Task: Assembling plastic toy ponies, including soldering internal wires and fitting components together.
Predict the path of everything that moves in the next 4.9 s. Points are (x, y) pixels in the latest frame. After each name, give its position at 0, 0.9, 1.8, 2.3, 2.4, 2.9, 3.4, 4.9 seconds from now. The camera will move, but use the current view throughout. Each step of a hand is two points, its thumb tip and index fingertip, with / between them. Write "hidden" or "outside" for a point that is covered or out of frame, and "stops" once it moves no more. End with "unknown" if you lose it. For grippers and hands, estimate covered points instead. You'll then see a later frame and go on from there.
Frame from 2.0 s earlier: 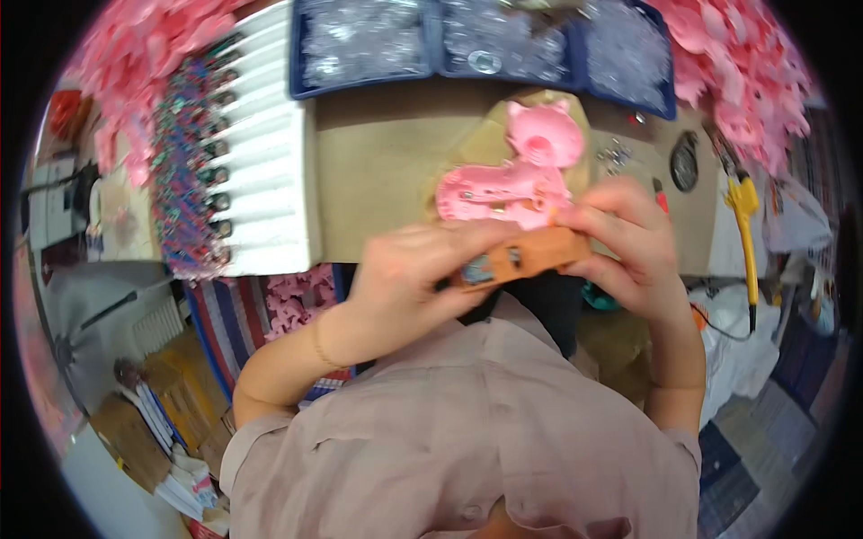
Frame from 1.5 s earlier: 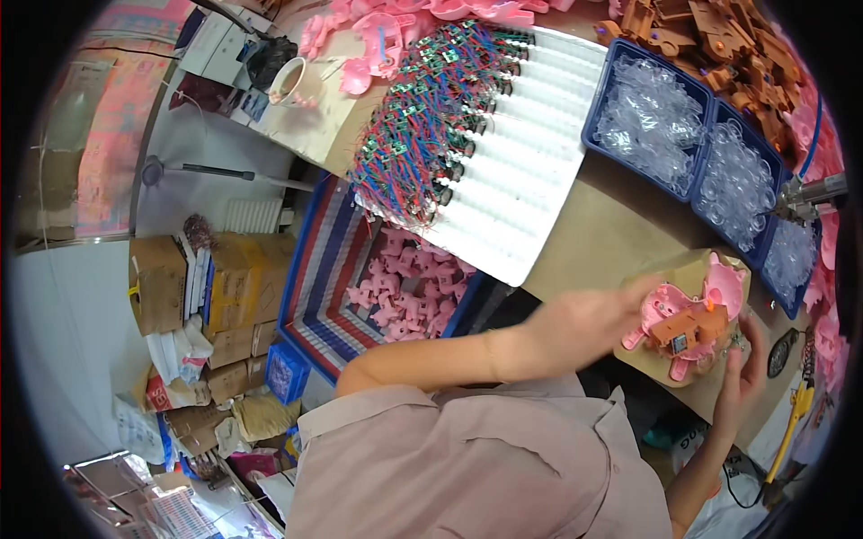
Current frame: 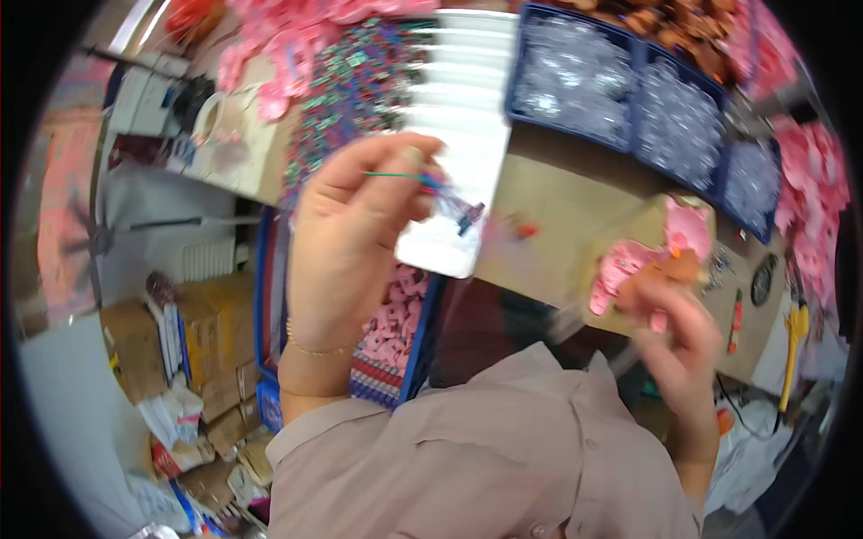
wire harness with speaker and LEDs: (442, 195) (656, 273) (635, 310) (633, 318) (635, 319) (647, 305) (517, 229) (602, 264)
yellow soldering iron: (797, 326) (797, 326) (797, 326) (797, 326) (797, 326) (797, 326) (797, 326) (671, 407)
left hand: (391, 165)/(419, 141) (620, 272)/(626, 254) (625, 281)/(622, 272) (633, 282)/(634, 275) (635, 284)/(636, 277) (636, 282)/(639, 273) (500, 208)/(506, 210) (613, 296)/(611, 294)
right hand: (643, 323)/(639, 293) (704, 286)/(705, 256) (673, 310)/(662, 295) (669, 325)/(676, 279) (666, 327)/(670, 289) (700, 274)/(682, 262) (691, 296)/(688, 266) (639, 448)/(694, 414)

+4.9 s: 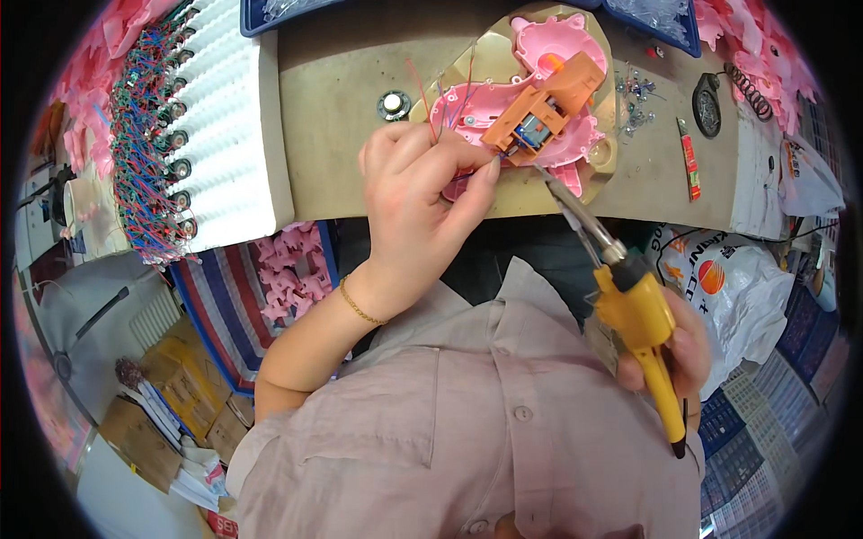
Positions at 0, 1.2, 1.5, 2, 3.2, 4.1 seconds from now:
wire harness with speaker and LEDs: (452, 135) (450, 134) (461, 167) (465, 169) (469, 146) (473, 171)
yellow soldering iron: (634, 307) (630, 293) (676, 253) (648, 264) (692, 247) (690, 250)
left hand: (489, 171)/(482, 168) (489, 172)/(482, 166) (503, 160)/(496, 149) (503, 158)/(496, 154) (454, 113)/(453, 67) (504, 166)/(506, 156)
right hand: (607, 366)/(674, 311) (643, 345)/(641, 258) (659, 322)/(726, 262) (637, 333)/(704, 273) (688, 327)/(736, 268) (682, 318)/(730, 264)

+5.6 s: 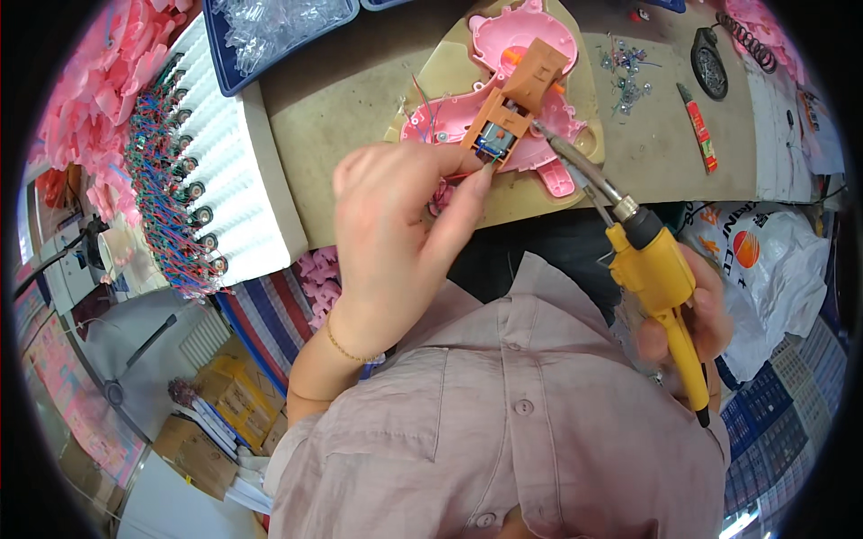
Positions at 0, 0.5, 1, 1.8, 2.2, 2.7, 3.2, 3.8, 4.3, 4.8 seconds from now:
brown plastic gearbox module: (514, 105) (514, 105) (486, 131) (479, 109) (480, 108) (481, 107) (475, 115) (467, 125) (494, 124) (481, 137)
wire harness with speaker and LEDs: (442, 193) (426, 172) (425, 205) (380, 163) (378, 161) (379, 162) hidden hidden (416, 173) (397, 199)
yellow soldering iron: (653, 272) (755, 222) (735, 204) (669, 257) (649, 251) (642, 274) (644, 269) (807, 200) (786, 105) (786, 105)
left hand: (478, 188)/(467, 176) (362, 124)/(367, 44) (469, 115)/(458, 102) (504, 152)/(490, 146) stops
right hand: (634, 333)/(703, 286) (753, 267)/(777, 234) (737, 252)/(761, 216) (654, 346)/(725, 278) (628, 329)/(692, 288) (615, 329)/(650, 273) (620, 332)/(670, 290) (799, 234)/(815, 211) (750, 134)/(750, 122) (493, 96)/(486, 77)

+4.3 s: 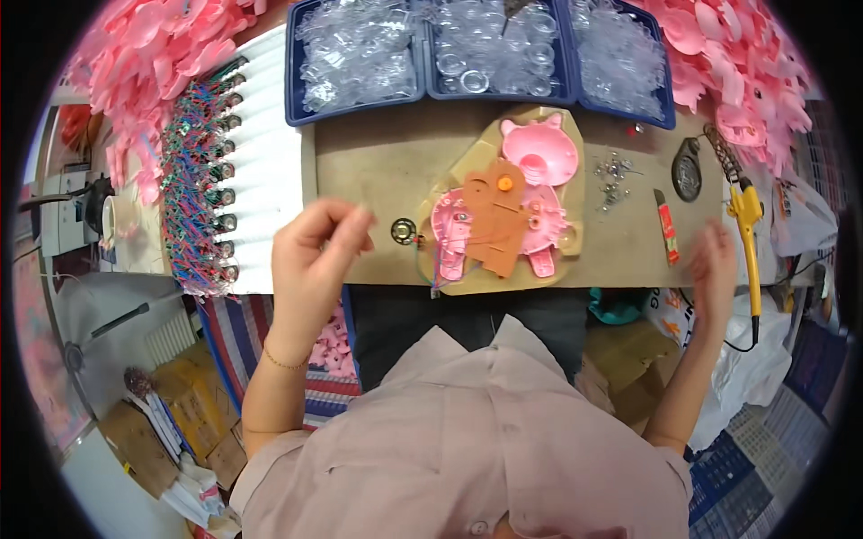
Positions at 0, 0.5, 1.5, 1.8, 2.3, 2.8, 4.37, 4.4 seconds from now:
brown plastic gearbox module: (495, 218) (484, 227) hidden hidden (482, 281) stops
wire harness with speaker and LEDs: (429, 245) (412, 264) (432, 208) (438, 201) (431, 212) (432, 215) (457, 180) (459, 179)
left hand: (366, 219)/(368, 216) (408, 257)/(405, 248) (431, 257)/(426, 225) (423, 265)/(425, 236) (424, 269)/(432, 227) (422, 276)/(430, 227) (461, 188)/(456, 185) (463, 187)/(457, 182)
right hand: (709, 229)/(711, 218) (500, 198)/(497, 181) (465, 243)/(463, 229) (475, 239)/(470, 234) (443, 223)/(427, 181) (461, 227)/(446, 194) (537, 245)/(537, 236) (531, 212)/(530, 204)

